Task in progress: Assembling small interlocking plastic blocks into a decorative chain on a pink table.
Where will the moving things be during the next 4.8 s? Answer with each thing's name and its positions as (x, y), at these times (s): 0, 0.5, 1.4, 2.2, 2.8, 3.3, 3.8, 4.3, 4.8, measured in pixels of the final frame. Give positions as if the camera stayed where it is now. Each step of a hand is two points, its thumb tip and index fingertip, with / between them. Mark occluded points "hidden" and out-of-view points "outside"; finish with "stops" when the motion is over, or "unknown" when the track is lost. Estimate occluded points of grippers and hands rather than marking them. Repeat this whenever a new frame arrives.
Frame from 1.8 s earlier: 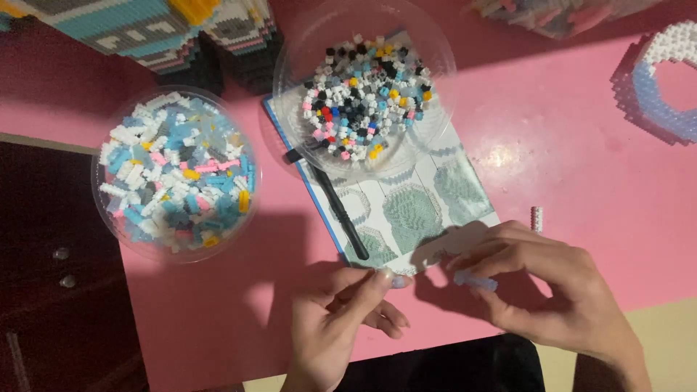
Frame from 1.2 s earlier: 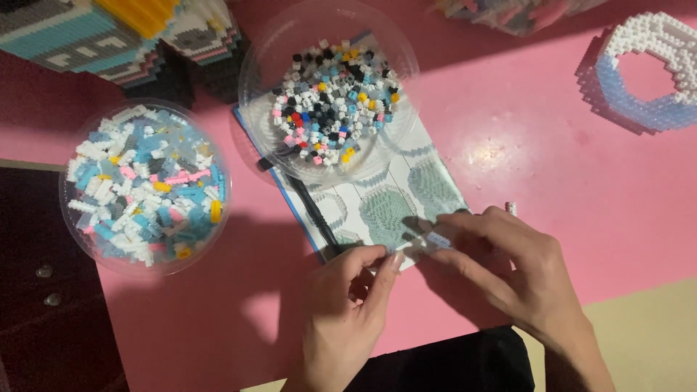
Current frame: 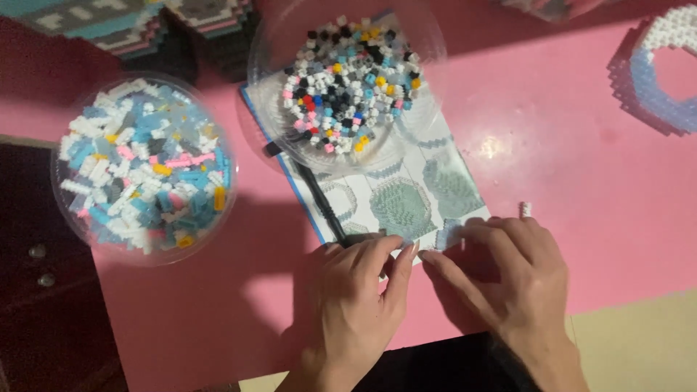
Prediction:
short stepped translucent blue block piece: (448, 234) (443, 235) (440, 231) (458, 245) (460, 299) (460, 263) (441, 239) (468, 227) (564, 210)
tiny translucent blue block: hidden hidden hidden (399, 267) (422, 269) (404, 260) (412, 255) (401, 252) (419, 257)
left hand: (412, 247)/(402, 251) (409, 242)/(399, 244) (421, 242)/(407, 257) (389, 269)/(393, 280) (429, 283)/(441, 298) (411, 274)/(414, 280) (419, 263)/(409, 270) (407, 256)/(395, 257) (421, 263)/(410, 267)
right hand: (430, 256)/(464, 236) (456, 256)/(459, 232) (445, 242)/(460, 226) (462, 258)/(475, 242) (496, 319)/(495, 307) (480, 271)/(483, 250) (458, 241)/(432, 211) (471, 248)/(483, 225) (534, 235)/(559, 223)

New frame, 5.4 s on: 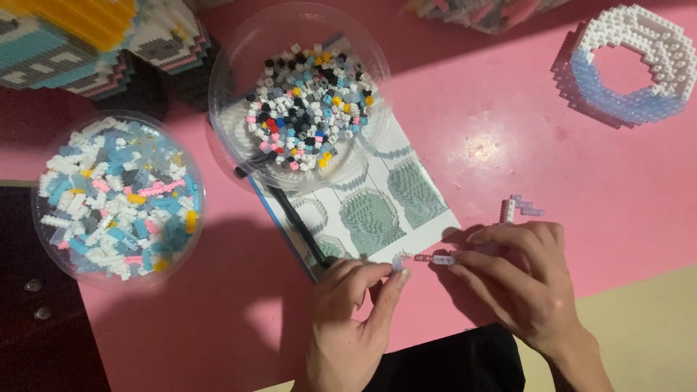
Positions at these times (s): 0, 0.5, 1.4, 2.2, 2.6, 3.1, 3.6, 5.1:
long translucent blue block chain with white end: (486, 248) (466, 247) (444, 225) stops
short stepped translucent blue block piece: (528, 206) (528, 206) (528, 206) (427, 255) (376, 235) (370, 229) stops
tiny translucent blue block: (397, 264) (391, 274) (344, 243) (363, 231) (355, 223) (350, 219) (349, 218) hidden
left hand: (403, 276)/(387, 276) (394, 278)/(385, 280) (351, 247)/(338, 252) (369, 231)/(354, 234) (361, 224)/(347, 225) (355, 219)/(340, 223) (348, 231)/(347, 225) (371, 247)/(345, 209)
right hand: (457, 269)/(461, 253) (439, 266)/(441, 252) (517, 229)/(524, 231) (452, 273)/(452, 252) (387, 242)/(389, 231) (384, 239)/(387, 226) (375, 253)/(390, 214) (399, 243)/(411, 230)

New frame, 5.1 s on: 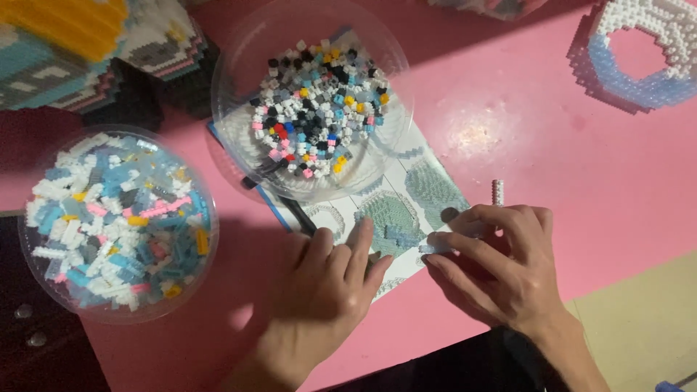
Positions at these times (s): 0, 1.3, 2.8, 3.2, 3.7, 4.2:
long translucent blue block chain with white end: (475, 232) (477, 238) (459, 242) stops
left hand: (397, 256)/(369, 218) (397, 245)/(419, 235) (414, 250)/(406, 247) stops
right hand: (429, 251)/(441, 237) (432, 257)/(436, 241) (426, 260)/(427, 240) stops

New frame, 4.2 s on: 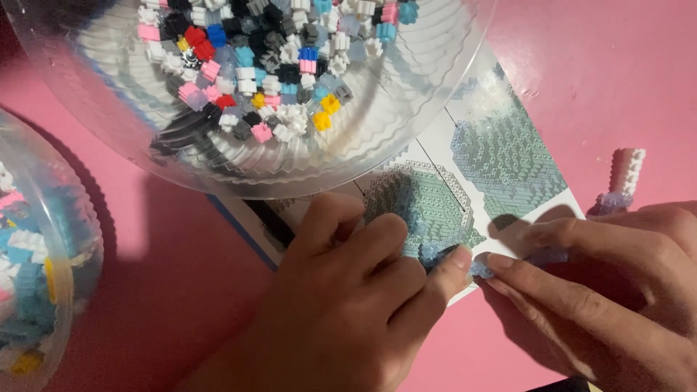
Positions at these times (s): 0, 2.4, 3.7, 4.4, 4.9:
long translucent blue block chain with white end: (552, 256) (571, 265) (571, 265) (559, 267) (566, 258)
short stepped translucent blue block piece: (431, 250) (431, 250) (431, 250) (401, 256) (405, 255)
left hand: (464, 274)/(461, 254) (463, 372)/(495, 339) (412, 252)/(420, 206) (416, 287)/(408, 267) (423, 263)/(397, 281)
right hand: (485, 272)/(491, 246) (603, 302)/(665, 268) (556, 306)/(561, 309) (431, 309)/(464, 267) (454, 358)/(453, 352)

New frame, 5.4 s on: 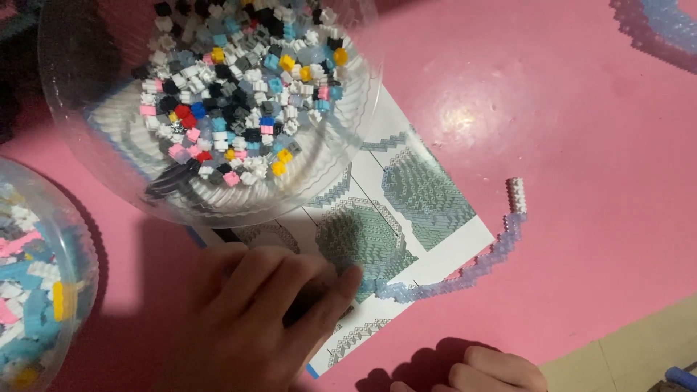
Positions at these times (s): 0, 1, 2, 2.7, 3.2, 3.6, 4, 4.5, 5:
short stepped translucent blue block piece: (357, 281) (357, 281) (351, 286) (356, 289) (358, 293) (358, 287) (357, 290) (358, 296) (354, 295)
left hand: (346, 342)/(354, 272) (343, 302)/(352, 282) (335, 302)/(348, 285) (351, 305)/(350, 284) (352, 292)/(338, 285) (348, 290)/(340, 269) (377, 320)/(318, 265) (368, 305)/(335, 280) (387, 318)/(333, 274)
right hand: (398, 359)/outside (393, 367)/(401, 381) (521, 354)/(517, 324) (454, 369)/(423, 327) (441, 365)/(421, 323) (433, 363)/(419, 326) (418, 352)/(403, 326) (400, 346)/(389, 329) (390, 349)/(387, 338)

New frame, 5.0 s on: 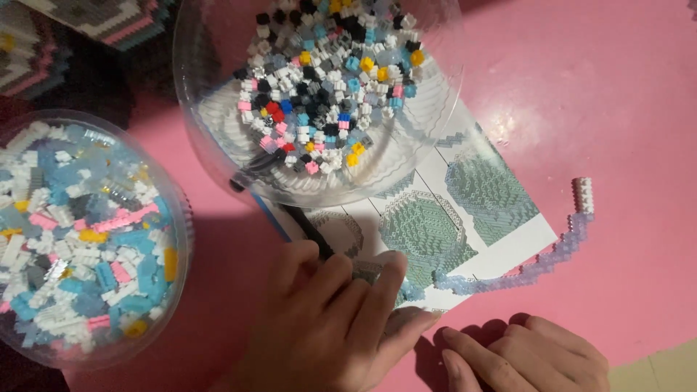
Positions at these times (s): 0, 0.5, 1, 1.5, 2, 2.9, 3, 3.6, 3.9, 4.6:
long translucent blue block chain with white end: (536, 269) (536, 269) (536, 269) (542, 268) (532, 274) (553, 298) (556, 300) (513, 286) (518, 291) (509, 289)
left hand: (447, 310)/(397, 265) (423, 294)/(414, 279) (416, 285)/(404, 263) (493, 345)/(479, 277) (483, 313)/(472, 287) (479, 317)/(493, 315) (476, 314)/(492, 316) (430, 308)/(398, 265) (408, 284)/(375, 246) (460, 315)/(445, 302)
right hand: (446, 342)/(442, 332) (434, 346)/(435, 345) (500, 384)/(472, 372) (546, 310)/(531, 286) (555, 305)/(543, 285) (511, 301)/(513, 291) (510, 298)/(512, 291) (483, 288)/(487, 278) (565, 371)/(560, 342) (621, 323)/(558, 344)

